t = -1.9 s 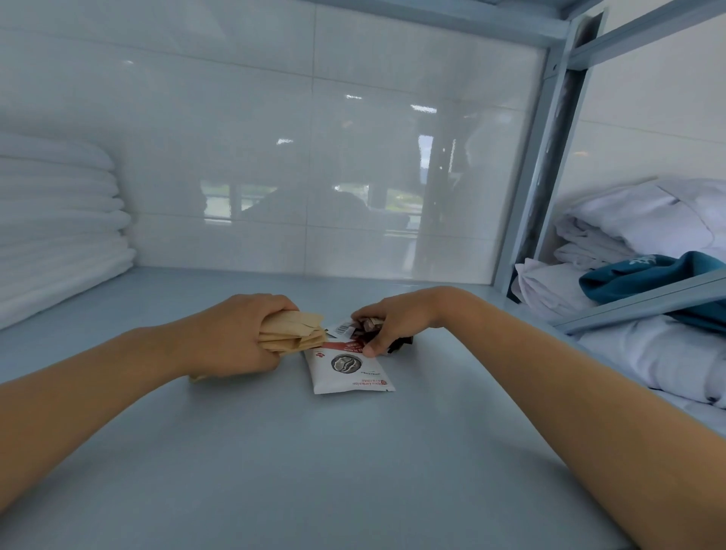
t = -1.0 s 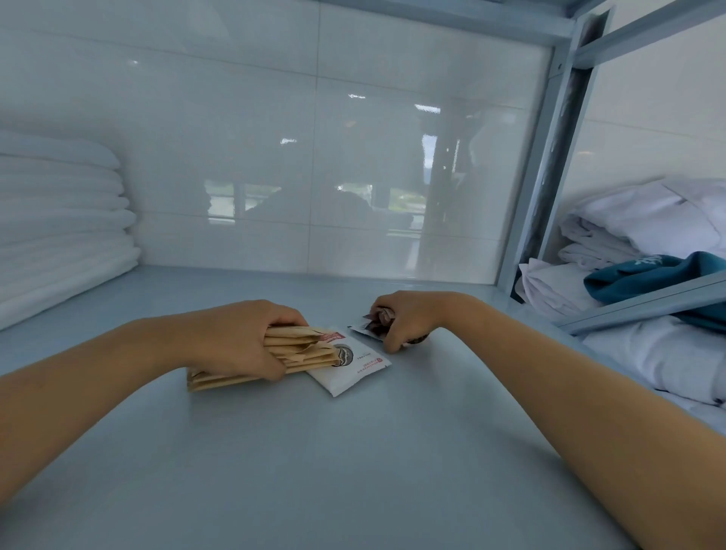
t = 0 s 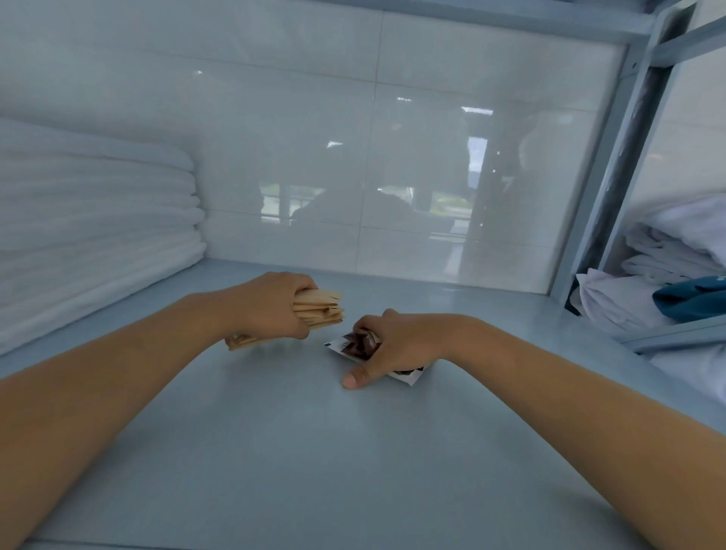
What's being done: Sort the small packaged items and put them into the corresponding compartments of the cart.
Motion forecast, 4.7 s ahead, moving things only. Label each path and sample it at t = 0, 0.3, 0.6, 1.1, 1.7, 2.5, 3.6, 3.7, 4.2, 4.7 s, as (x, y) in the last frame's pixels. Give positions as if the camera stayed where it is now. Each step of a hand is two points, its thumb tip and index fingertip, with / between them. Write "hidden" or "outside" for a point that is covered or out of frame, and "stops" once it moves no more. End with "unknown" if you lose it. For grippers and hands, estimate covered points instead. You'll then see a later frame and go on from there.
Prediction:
stack of brown paper packets: (304, 312) (304, 314) (306, 314) (336, 313) (513, 358) hidden hidden hidden hidden hidden
white and red packet: (383, 362) (392, 356) (390, 351) (415, 352) outside hidden hidden hidden hidden hidden
white and red packet: (344, 346) (361, 337) (375, 332) (404, 332) (710, 424) hidden hidden hidden hidden hidden
dark red sachet: (364, 342) (380, 334) (387, 327) (423, 327) outside hidden hidden hidden hidden hidden
left hand: (306, 333)/(316, 305) (306, 335)/(318, 309) (308, 336)/(321, 310) (327, 337)/(346, 308) (487, 395)/(538, 321) unknown
right hand: (345, 382)/(354, 331) (391, 366)/(372, 332) (401, 352)/(382, 325) (428, 360)/(419, 326) outside unknown

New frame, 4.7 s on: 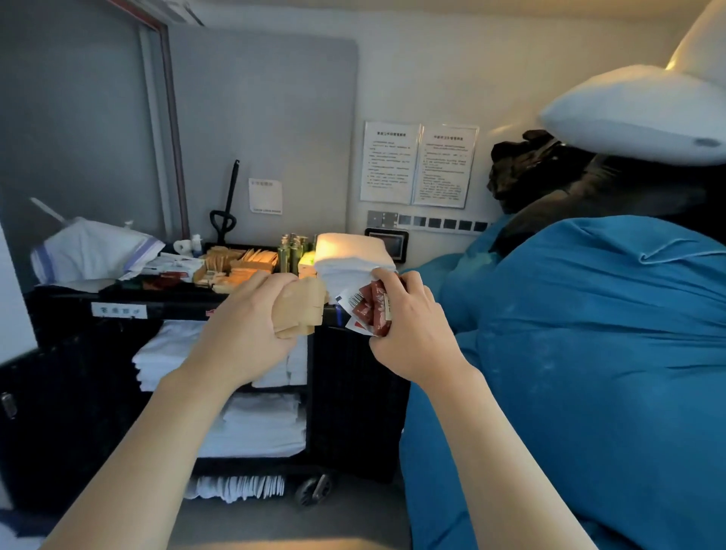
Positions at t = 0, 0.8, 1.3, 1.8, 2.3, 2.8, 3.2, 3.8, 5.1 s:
stack of brown paper packets: (297, 306) (334, 272) (286, 246) (217, 258) (203, 266) (206, 264) (196, 278) (194, 287) (186, 293)
white and red packet: (361, 323) (370, 277) (316, 250) (250, 251) (240, 251) (244, 250) (227, 253) (202, 279) (200, 280)
white and red packet: (354, 301) (366, 262) (310, 239) (245, 241) (235, 243) (239, 243) (222, 246) (196, 271) hidden
dark red sachet: (379, 307) (380, 270) (325, 244) (258, 244) (246, 246) (249, 246) (233, 249) (207, 273) (196, 269)
left hand: (296, 329)/(298, 281) (334, 284)/(337, 256) (284, 257)/(285, 232) (219, 264)/(215, 243) (210, 268)/(201, 251) (217, 262)/(208, 249) (202, 276)/(199, 264) (197, 282)/(202, 268) (188, 270)/(197, 265)
right hand: (377, 335)/(376, 276) (378, 287)/(380, 251) (323, 257)/(323, 226) (257, 257)/(253, 230) (245, 258)/(238, 235) (248, 258)/(242, 235) (231, 261)/(224, 238) (205, 282)/(200, 262) (202, 270)/(195, 266)

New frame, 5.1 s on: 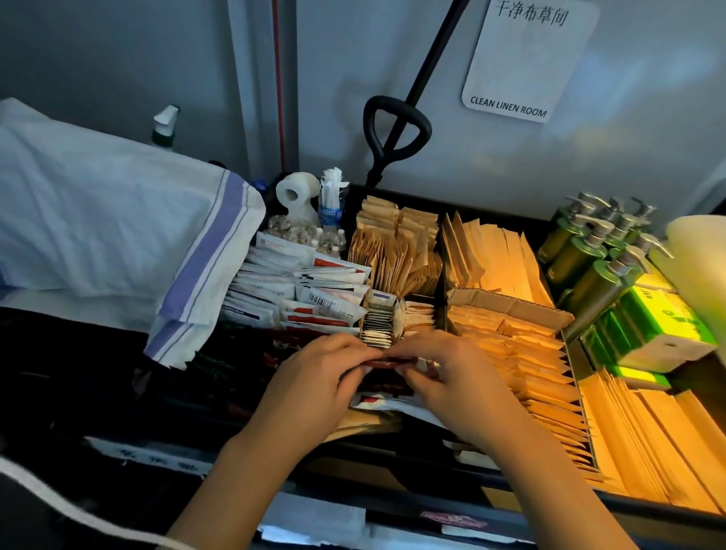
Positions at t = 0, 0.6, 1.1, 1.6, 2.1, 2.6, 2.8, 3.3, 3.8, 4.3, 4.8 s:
dark red sachet: (386, 363) (287, 331) (287, 335) (288, 344) (300, 348) hidden hidden hidden hidden hidden hidden
dark red sachet: hidden hidden (417, 366) (417, 366) (417, 366) (398, 360) (405, 359) (405, 358) (349, 328) (265, 356) (281, 358)
left hand: (363, 365)/(385, 343) (264, 331)/(271, 323) (270, 338)/(278, 327) (269, 345)/(276, 334) (278, 352)/(286, 336) (378, 368)/(384, 341) (392, 369)/(397, 340) (399, 360)/(401, 355) (334, 331)/(339, 309) (247, 347)/(249, 336) (259, 353)/(269, 343)
right hand: (403, 367)/(380, 350) (309, 336)/(297, 326) (311, 339)/(307, 339) (303, 349)/(301, 338) (319, 369)/(314, 356) (395, 380)/(394, 340) (400, 380)/(397, 344) (405, 369)/(395, 343) (368, 333)/(359, 322) (291, 358)/(282, 347) (297, 369)/(291, 361)

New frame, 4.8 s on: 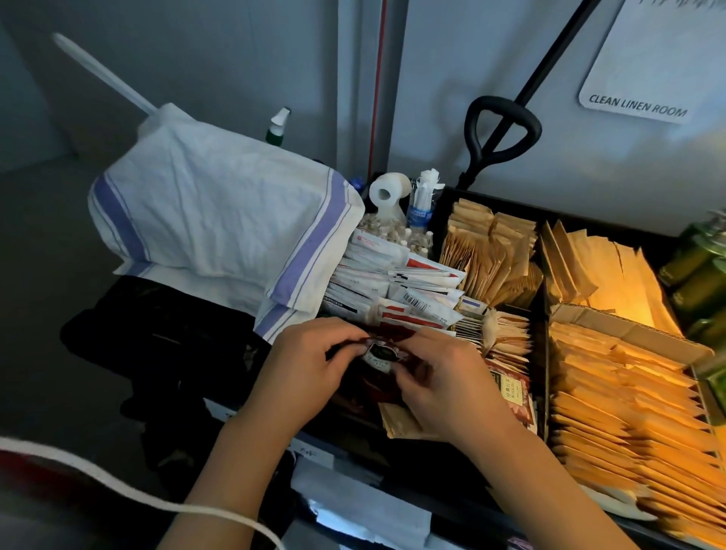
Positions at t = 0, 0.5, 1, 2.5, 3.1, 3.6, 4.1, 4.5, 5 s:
dark red sachet: (382, 353) (377, 364) (397, 359) hidden hidden hidden hidden hidden hidden
dark red sachet: (510, 390) (510, 390) hidden (417, 326) (406, 317) (400, 321) (407, 319) (392, 330) (391, 329)
left hand: (361, 346)/(371, 337) (363, 358)/(374, 350) (387, 355)/(396, 345) (373, 315)/(408, 304) (379, 307)/(399, 295) (378, 309)/(396, 303) (387, 318)/(404, 313) (370, 323)/(385, 321) (368, 327)/(383, 318)
right hand: (396, 366)/(389, 358) (390, 374)/(382, 366) (426, 373)/(421, 351) (423, 341)/(419, 331) (422, 326)/(411, 314) (417, 326)/(406, 318) (420, 334)/(412, 332) (410, 345)/(395, 336) (409, 349)/(398, 330)

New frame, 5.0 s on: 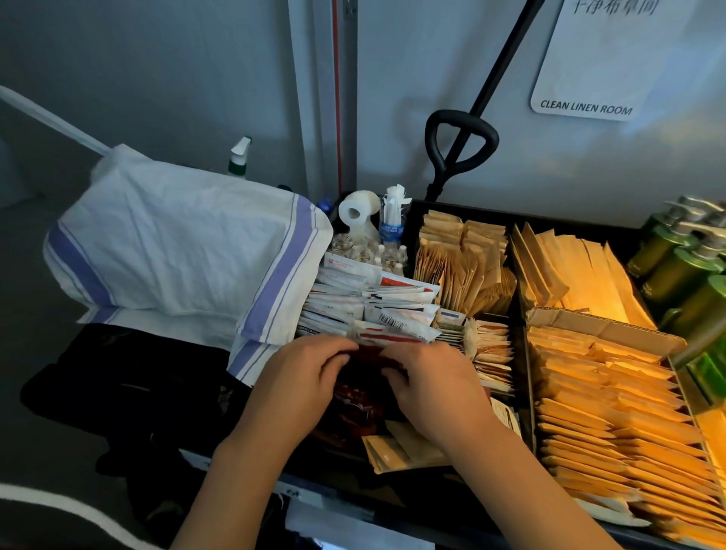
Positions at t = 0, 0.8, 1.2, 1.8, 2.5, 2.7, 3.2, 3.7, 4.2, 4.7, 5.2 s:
dark red sachet: (365, 357) (364, 372) (369, 371) hidden hidden hidden hidden hidden hidden hidden hidden
dark red sachet: hidden (481, 410) (482, 407) (482, 403) (473, 382) (433, 384) (358, 364) (360, 364) (362, 376) (380, 391) hidden
left hand: (344, 355)/(359, 343) (339, 356)/(357, 353) (344, 358)/(357, 347) (456, 398)/(472, 378) (462, 399)/(464, 351) (418, 384)/(438, 360) (346, 367)/(347, 347) (345, 373)/(353, 351) (343, 374)/(353, 364) (373, 374)/(385, 360) (452, 398)/(467, 364)
right hand: (387, 373)/(375, 354) (390, 375)/(376, 367) (392, 376)/(381, 357) (462, 423)/(466, 378) (477, 387)/(467, 371) (441, 384)/(435, 374) (381, 372)/(366, 362) (374, 380)/(365, 380) (378, 379)/(373, 380) (437, 380)/(431, 364) (472, 414)/(473, 411)

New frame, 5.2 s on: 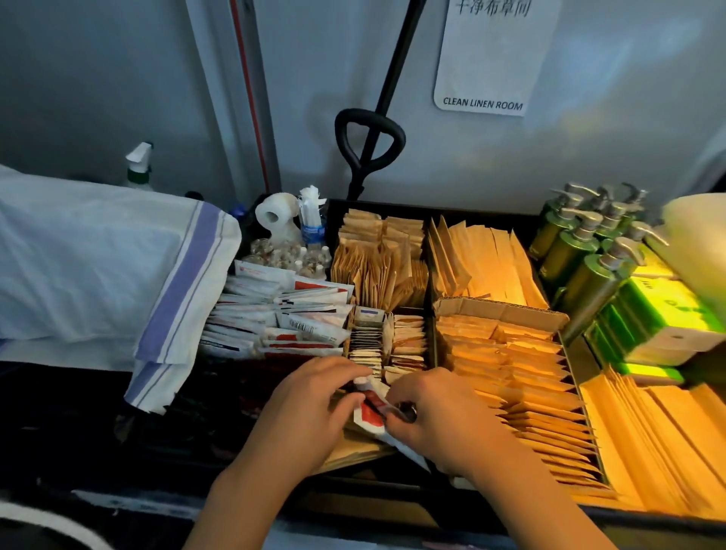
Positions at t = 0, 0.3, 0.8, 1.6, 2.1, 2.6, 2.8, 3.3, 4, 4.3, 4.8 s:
white and red packet: (391, 433) (391, 433) (391, 433) (391, 433) (391, 433) (394, 428) (385, 407) (351, 316) (316, 299) (317, 297) (304, 311)
white and red packet: (379, 398) (354, 359) (299, 310) (299, 332) (301, 338) stops
left hand: (360, 396)/(372, 360) (334, 367)/(339, 333) (274, 299)/(278, 281) (276, 326)/(283, 315) (297, 340)/(305, 324) (366, 424)/(387, 414) (353, 399)/(374, 403) (300, 314)/(311, 265) (282, 290)/(285, 274) (292, 290)/(291, 283) (278, 309)/(289, 308)
right hand: (375, 410)/(381, 405) (383, 361)/(371, 356) (326, 306)/(329, 310) (321, 325)/(320, 321) (363, 347)/(357, 335) (387, 399)/(380, 384) (388, 402)/(381, 347) (361, 330)/(365, 311) (332, 303)/(326, 293) (332, 303)/(325, 289) (329, 316)/(322, 317)

